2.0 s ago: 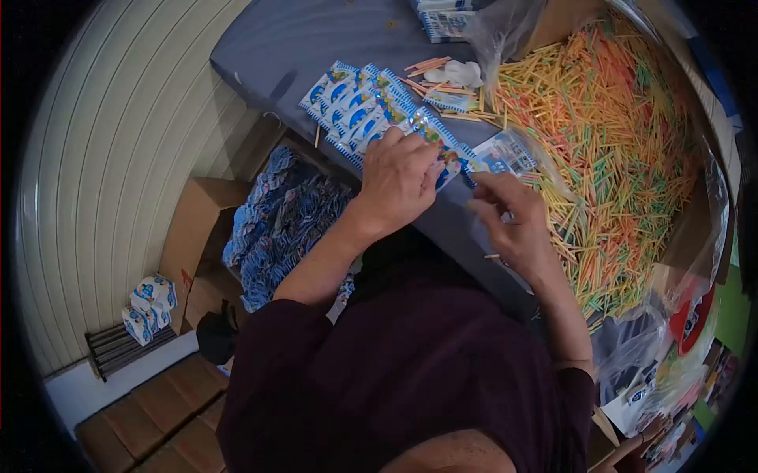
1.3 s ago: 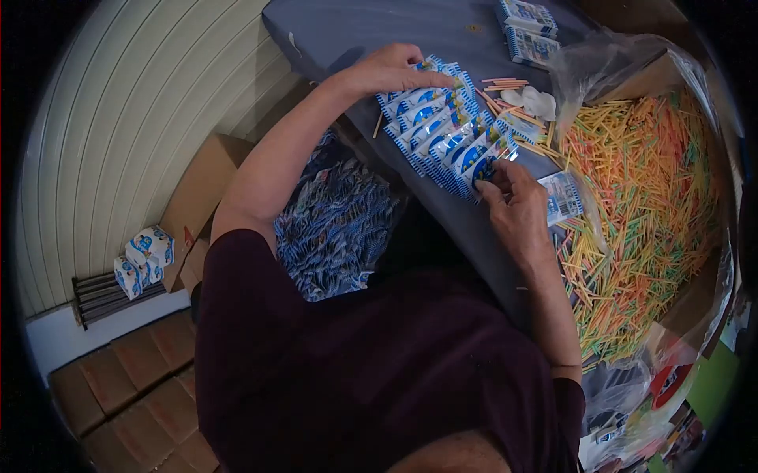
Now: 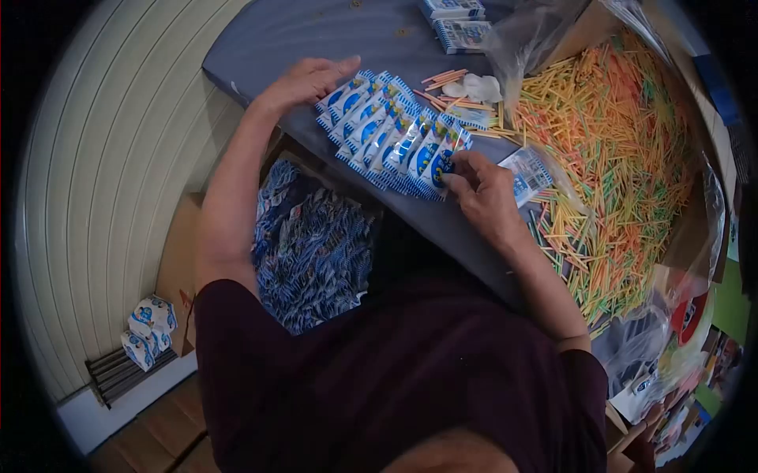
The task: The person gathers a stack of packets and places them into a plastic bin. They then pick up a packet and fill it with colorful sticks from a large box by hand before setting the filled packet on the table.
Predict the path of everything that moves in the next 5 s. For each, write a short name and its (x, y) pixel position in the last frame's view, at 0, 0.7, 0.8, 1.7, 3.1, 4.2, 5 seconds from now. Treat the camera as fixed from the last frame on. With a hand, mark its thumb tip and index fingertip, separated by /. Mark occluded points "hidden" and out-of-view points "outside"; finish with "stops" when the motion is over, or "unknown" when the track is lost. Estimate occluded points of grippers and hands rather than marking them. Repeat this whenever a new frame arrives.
stack of blue and white packets: (393, 134) (393, 143) (392, 140) (384, 151) (395, 167) (285, 215) (289, 225)
left hand: (357, 68)/(334, 67) (403, 149)/(371, 93) (400, 148)/(370, 93) (383, 163)/(385, 106) (392, 166)/(377, 133) (300, 232)/(286, 212) (297, 250)/(296, 225)
right hand: (449, 179)/(455, 163) (423, 167)/(442, 144) (423, 167)/(446, 137) (436, 182)/(454, 90) (442, 175)/(415, 126) (320, 197)/(296, 188) (328, 202)/(306, 199)

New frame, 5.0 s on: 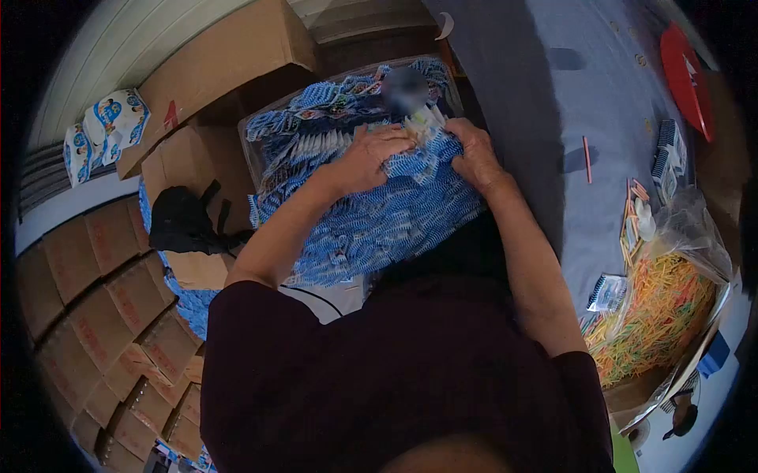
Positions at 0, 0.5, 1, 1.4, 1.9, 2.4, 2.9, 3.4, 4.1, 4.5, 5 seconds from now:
stack of blue and white packets: (424, 149) (420, 150) (412, 137) (418, 136) (428, 138) (419, 128) (429, 132) (427, 127) (427, 127) (427, 127) hidden
left hand: (386, 170)/(414, 147) (391, 163)/(417, 147) (384, 148)/(409, 127) (386, 156)/(406, 121) (422, 141)/(423, 122) (417, 148)/(412, 108) (410, 129)/(407, 124) (388, 113)/(388, 106) (400, 106)/(398, 109) (438, 95)/(430, 91) (431, 62)/(428, 64)
right hand: (460, 153)/(444, 129) (458, 157)/(428, 125) (444, 137)/(425, 113) (451, 147)/(434, 117) (434, 153)/(443, 117) (439, 125)/(451, 98) (453, 123)/(450, 118) (455, 186)/(455, 160) (487, 273)/(484, 250) (485, 280)/(484, 257) (568, 220)/(575, 213)

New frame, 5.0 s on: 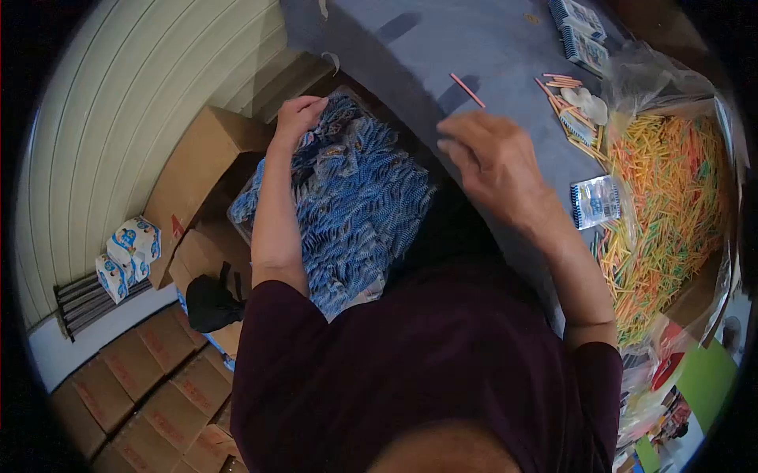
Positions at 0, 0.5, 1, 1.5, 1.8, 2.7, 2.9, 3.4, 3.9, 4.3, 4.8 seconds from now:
blue and white packet: (596, 201) (596, 201) (596, 201) (596, 201) (605, 202) (609, 203) (618, 211) (654, 228) (675, 244) (684, 241) (547, 155)
bunch of colorful sticks: hidden hidden hidden hidden hidden (680, 215) (695, 228) (710, 278) (707, 271) hidden hidden
left hand: (323, 100)/(325, 102) (333, 103)/(332, 96) (590, 115)/(591, 104) (630, 156)/(631, 139) (594, 224)/(603, 215) (601, 215)/(603, 213) (617, 213)/(619, 209) (649, 239)/(647, 232) (667, 256)/(669, 250) (676, 248)/(675, 248) (550, 149)/(557, 132)
right hand: (444, 152)/(444, 142) (520, 147)/(513, 131) (627, 210)/(632, 189) (677, 248)/(679, 239) (674, 208)/(676, 194) (678, 224)/(688, 217) (684, 220)/(678, 224) (713, 260)/(712, 249) (714, 259)/(699, 232) (722, 264)/(717, 222) (680, 234)/(685, 217)

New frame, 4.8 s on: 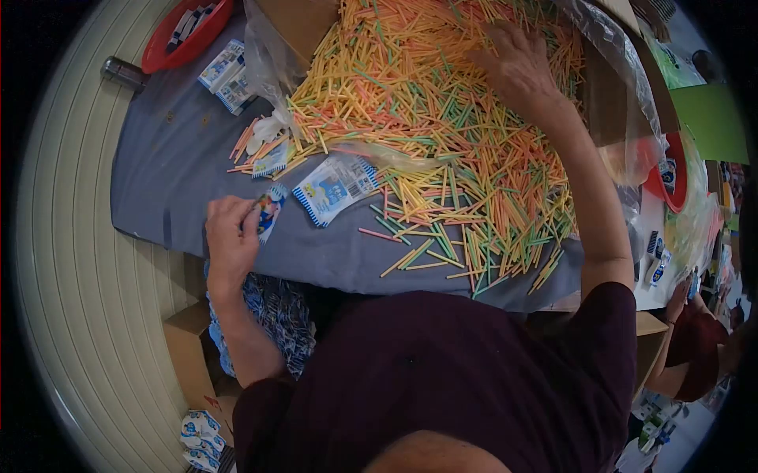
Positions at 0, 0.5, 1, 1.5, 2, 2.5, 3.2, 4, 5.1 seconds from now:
blue and white packet: (335, 187) (329, 177) (351, 175) (351, 169) (453, 104) (486, 79) (274, 214) (241, 201) (241, 201)
blue and white packet: hidden hidden hidden hidden (326, 178) (326, 178) (326, 178) (346, 172) (474, 87)
bunch of colorful sticks: hidden (467, 45) (477, 45) (528, 50) (529, 76) (499, 60) hidden hidden hidden
bunch of colorful sticks: hidden hidden hidden hidden hidden hidden hidden (488, 37) (549, 65)
left hand: (255, 215)/(250, 197) (339, 203)/(341, 184) (342, 198)/(343, 186) (341, 197)/(342, 191) (434, 127)/(432, 114) (475, 100)/(480, 90) (264, 217)/(260, 202) (341, 203)/(344, 190) (464, 108)/(458, 99)
right hand: (493, 67)/(474, 47) (468, 42)/(458, 24) (468, 40)/(471, 26) (477, 53)/(455, 42) (528, 44)/(454, 40) (521, 27)/(467, 15) (470, 115)/(480, 85) (487, 64)/(485, 39) (549, 43)/(497, 37)

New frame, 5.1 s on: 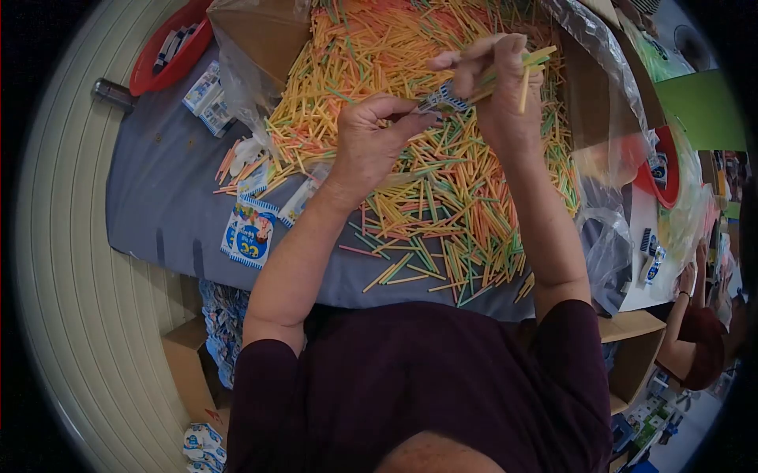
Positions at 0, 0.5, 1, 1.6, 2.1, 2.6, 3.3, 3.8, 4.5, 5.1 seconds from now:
blue and white packet: (437, 101) (451, 85) (259, 227) (243, 236) stops
blue and white packet: (303, 196) (303, 196) (303, 196) (310, 199) (325, 191) (322, 197) (319, 199) (311, 200) (422, 156) (446, 122)
bunch of colorful sticks: hidden hidden hidden (410, 140) (465, 81) (487, 69) (447, 128) (430, 114) (521, 64) (497, 85)
left hand: (432, 121)/(426, 113) (442, 111)/(444, 93) (255, 233)/(249, 220) (331, 221)/(333, 208) (327, 205)/(327, 197) (312, 209)/(316, 193) (314, 221)/(312, 215) (307, 223)/(306, 215) (405, 177)/(400, 166) (438, 141)/(429, 133)
right hand: (511, 47)/(457, 47) (489, 35)/(437, 12) (460, 114)/(462, 90) (432, 164)/(434, 133) (467, 104)/(455, 102) (456, 72)/(440, 84) (458, 127)/(452, 120) (443, 105)/(427, 86) (510, 69)/(506, 94) (491, 61)/(464, 91)

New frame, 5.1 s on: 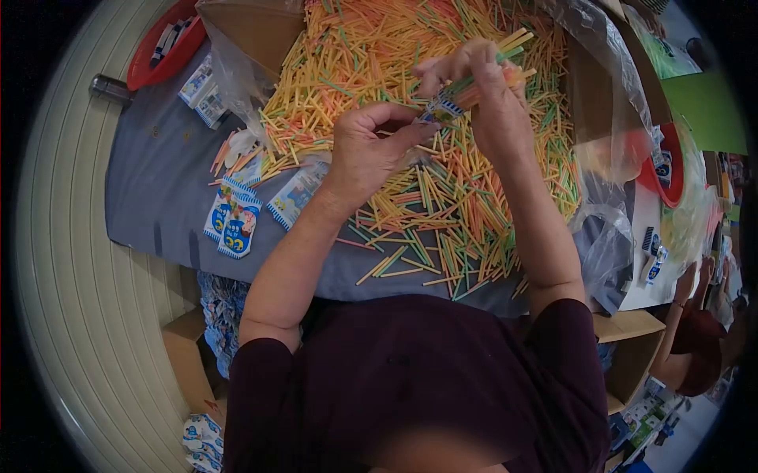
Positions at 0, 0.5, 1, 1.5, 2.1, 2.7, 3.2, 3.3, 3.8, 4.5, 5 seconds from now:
blue and white packet: (439, 112) (441, 107) (446, 67) (406, 91) (236, 225) (234, 234) stops
blue and white packet: (295, 196) (295, 196) (295, 196) (295, 196) (295, 196) (310, 188) (310, 183) (312, 182) (311, 186) (300, 197) (298, 195)
bunch of colorful sticks: hidden hidden hidden hidden hidden hidden (443, 26) (464, 13) (431, 65) (462, 31) (469, 35)
left hand: (432, 132)/(423, 124) (425, 124)/(420, 113) (426, 83)/(433, 74) (426, 103)/(417, 79) (240, 226)/(224, 221) (323, 210)/(321, 207) (319, 206)/(319, 199) (316, 203)/(315, 196) (313, 209)/(311, 205) (310, 217)/(313, 209) (301, 214)/(299, 207)
right hand: (484, 48)/(457, 79) (456, 48)/(414, 66) (491, 10)/(429, 6) (428, 70)/(422, 56) (448, 96)/(442, 82) (460, 49)/(430, 35) (457, 37)/(444, 16) (447, 36)/(442, 24) (424, 78)/(441, 77) (449, 48)/(444, 59) (447, 38)/(451, 53)

